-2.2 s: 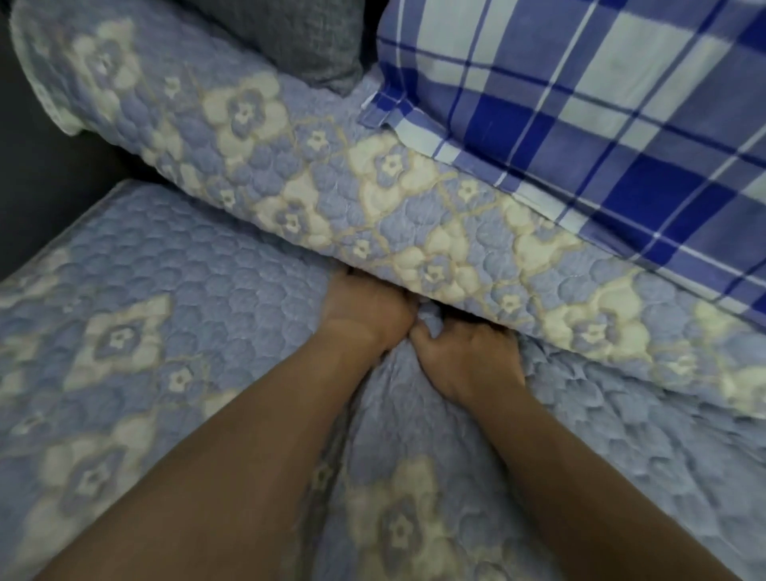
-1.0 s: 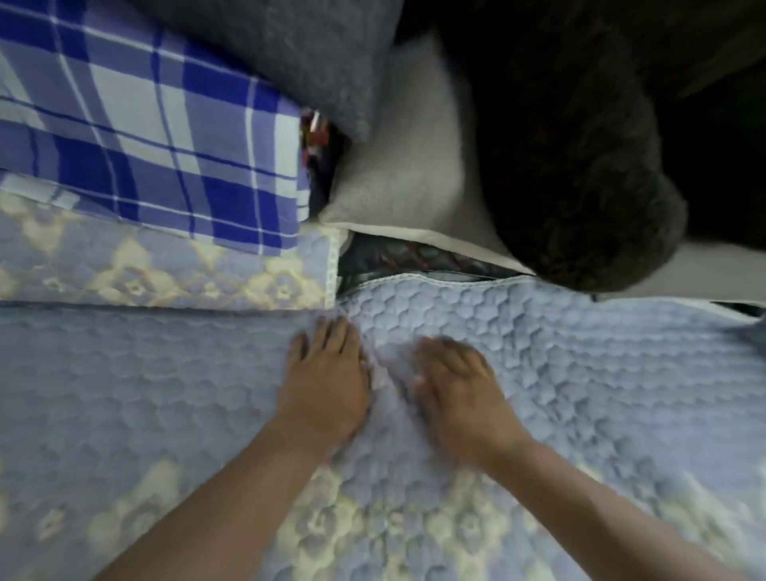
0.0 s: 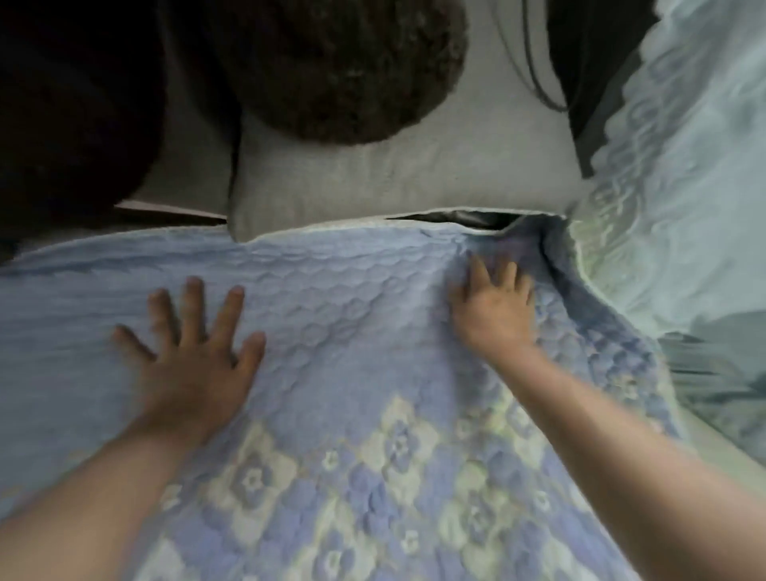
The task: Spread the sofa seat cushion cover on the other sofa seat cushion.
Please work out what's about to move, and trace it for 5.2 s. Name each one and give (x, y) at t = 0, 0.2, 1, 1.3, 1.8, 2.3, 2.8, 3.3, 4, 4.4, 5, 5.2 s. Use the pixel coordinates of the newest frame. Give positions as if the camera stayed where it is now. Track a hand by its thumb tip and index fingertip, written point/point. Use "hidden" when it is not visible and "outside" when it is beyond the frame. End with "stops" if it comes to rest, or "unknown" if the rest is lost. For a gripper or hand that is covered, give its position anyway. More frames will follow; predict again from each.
lavender quilted floral seat cover: (323, 419) (359, 450) (272, 580) outside outside outside outside outside hidden hidden hidden hidden
left hand: (252, 335)/(227, 289) (262, 331)/(234, 297) outside outside outside unknown
right hand: (463, 286)/(481, 258) (550, 471)/(572, 436) outside outside outside outside outside outside unknown

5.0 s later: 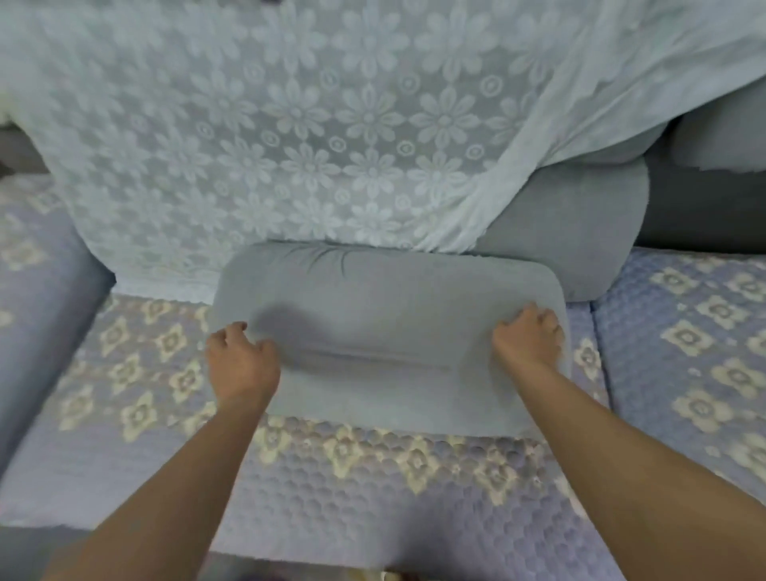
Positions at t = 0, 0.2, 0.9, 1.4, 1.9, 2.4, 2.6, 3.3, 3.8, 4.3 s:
long light gray backrest cushion: (389, 341) (389, 344) (601, 315) outside (739, 278) (703, 261) (710, 259) (704, 256) outside outside
white floral lace backrest cover: (323, 132) (323, 132) (323, 132) (323, 132) (323, 132) (323, 132) (323, 132) (323, 132) (323, 132) (630, 39)
left hand: (260, 343)/(240, 331) (226, 292)/(201, 290) unknown
right hand: (508, 324)/(534, 308) (524, 297)/(565, 300) unknown

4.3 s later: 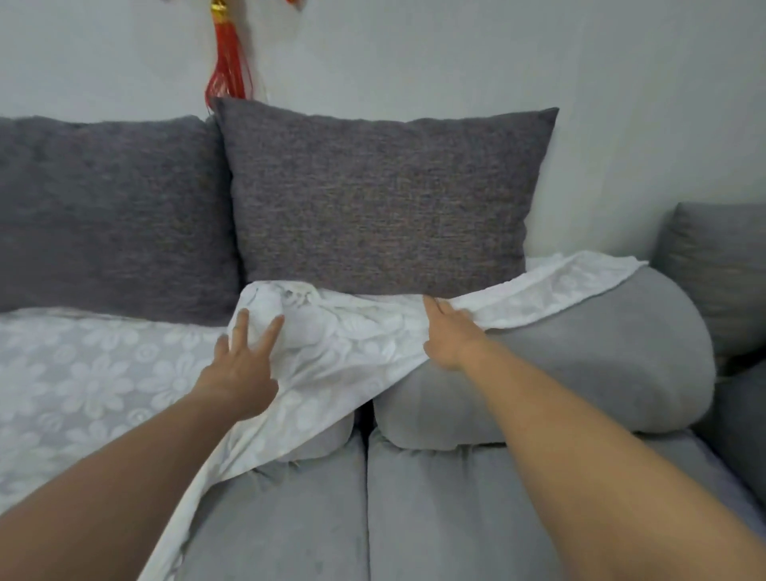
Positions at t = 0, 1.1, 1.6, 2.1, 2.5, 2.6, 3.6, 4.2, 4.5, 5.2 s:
white floral lace backrest cover: (239, 383) (328, 468) (389, 444) (485, 431) (530, 392) (535, 386) (550, 384) (546, 390) (538, 385) (526, 409)
left hand: (269, 378)/(274, 311) outside (463, 571)/(471, 526) (567, 326)/(565, 301) (560, 332)/(561, 306) (561, 332)/(563, 306) (591, 312)/(601, 285) (586, 318)/(599, 289) (581, 312)/(592, 286) (583, 315)/(590, 288)
right hand: (437, 341)/(430, 295) outside outside (681, 330)/(671, 336) (652, 246)/(658, 247) (660, 232)/(668, 235) (676, 277)/(687, 271) (633, 257)/(638, 256) (645, 252)/(652, 258) (682, 415)/(675, 415)

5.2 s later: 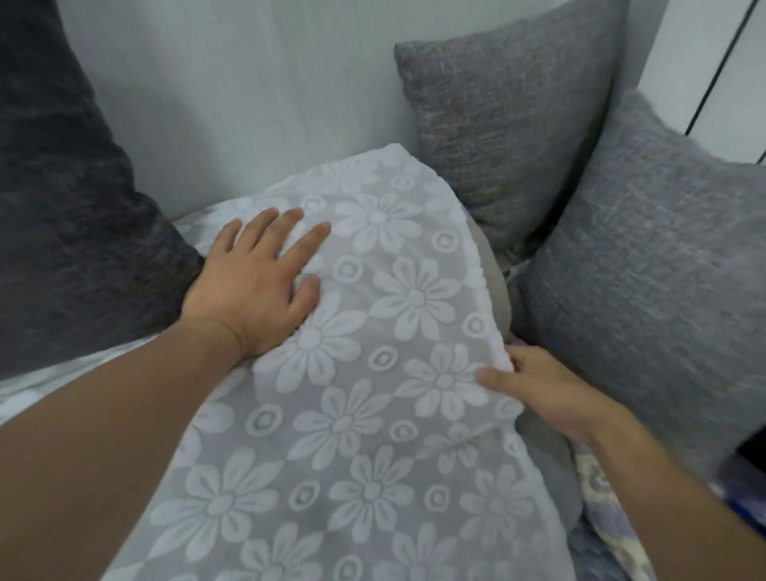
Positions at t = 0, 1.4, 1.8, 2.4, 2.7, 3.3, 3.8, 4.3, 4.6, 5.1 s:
white floral lace backrest cover: (335, 407) (392, 537) outside outside outside outside outside outside outside outside
left hand: (311, 276)/(317, 225) outside outside outside outside outside outside outside outside outside
right hand: (481, 365)/(477, 363) outside (567, 508)/(533, 488) outside (493, 517)/(473, 497) outside outside outside outside outside

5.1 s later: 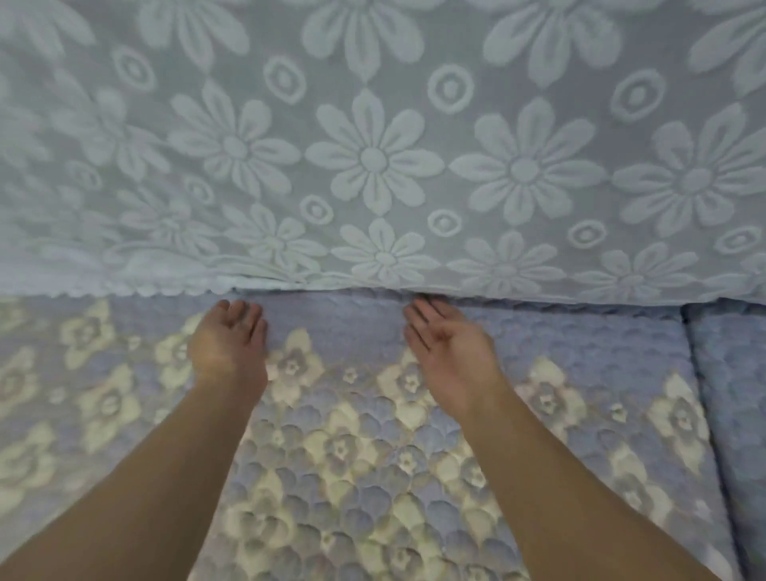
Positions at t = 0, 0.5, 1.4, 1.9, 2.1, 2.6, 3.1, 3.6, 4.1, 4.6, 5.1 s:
white floral lace backrest cover: (395, 150) (225, 149) (261, 160) (333, 153) (395, 179) (426, 171) (335, 124) (335, 124) (152, 142) (104, 144) (111, 167)
left hand: (225, 319)/(235, 308) (227, 315)/(239, 283) (233, 282)/(217, 255) (358, 351)/(355, 305) (409, 291)/(399, 276) (390, 374)/(387, 324) (346, 401)/(357, 354) (10, 385)/(24, 342) outside outside outside
right hand: (430, 340)/(429, 305) (281, 325)/(289, 289) (328, 308)/(368, 286) (430, 339)/(459, 309) (464, 306)/(491, 285) (489, 280)/(530, 250) (420, 406)/(439, 358) (163, 426)/(198, 377) (59, 275)/(103, 257) outside/(7, 291) outside/(14, 263)

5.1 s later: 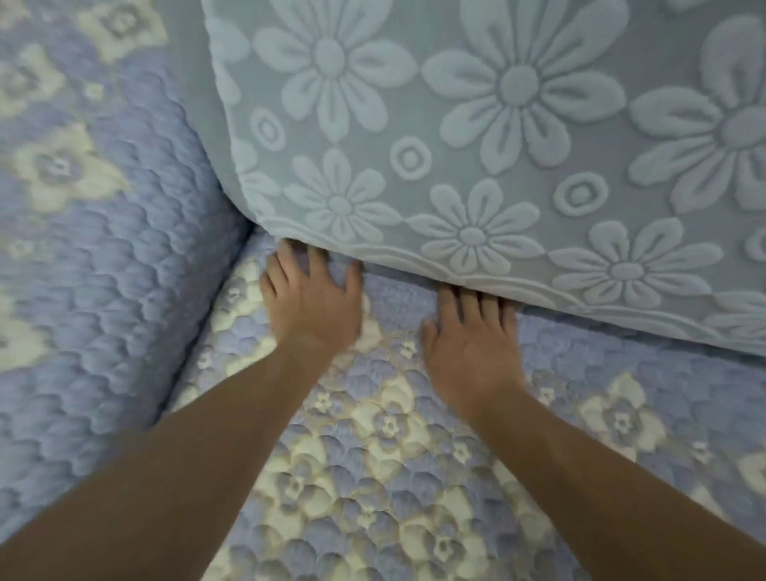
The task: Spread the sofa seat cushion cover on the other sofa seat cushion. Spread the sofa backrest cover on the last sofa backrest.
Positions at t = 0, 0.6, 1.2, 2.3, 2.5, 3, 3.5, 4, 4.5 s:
white floral lace backrest cover: (503, 156) (520, 155) (584, 150) outside outside outside outside outside hidden
left hand: (351, 262)/(312, 240) (362, 273)/(326, 242) (421, 308)/(380, 266) (539, 452)/(516, 405) outside unknown
right hand: (431, 320)/(448, 286) (409, 316)/(429, 280) (515, 389)/(519, 334) outside outside unknown

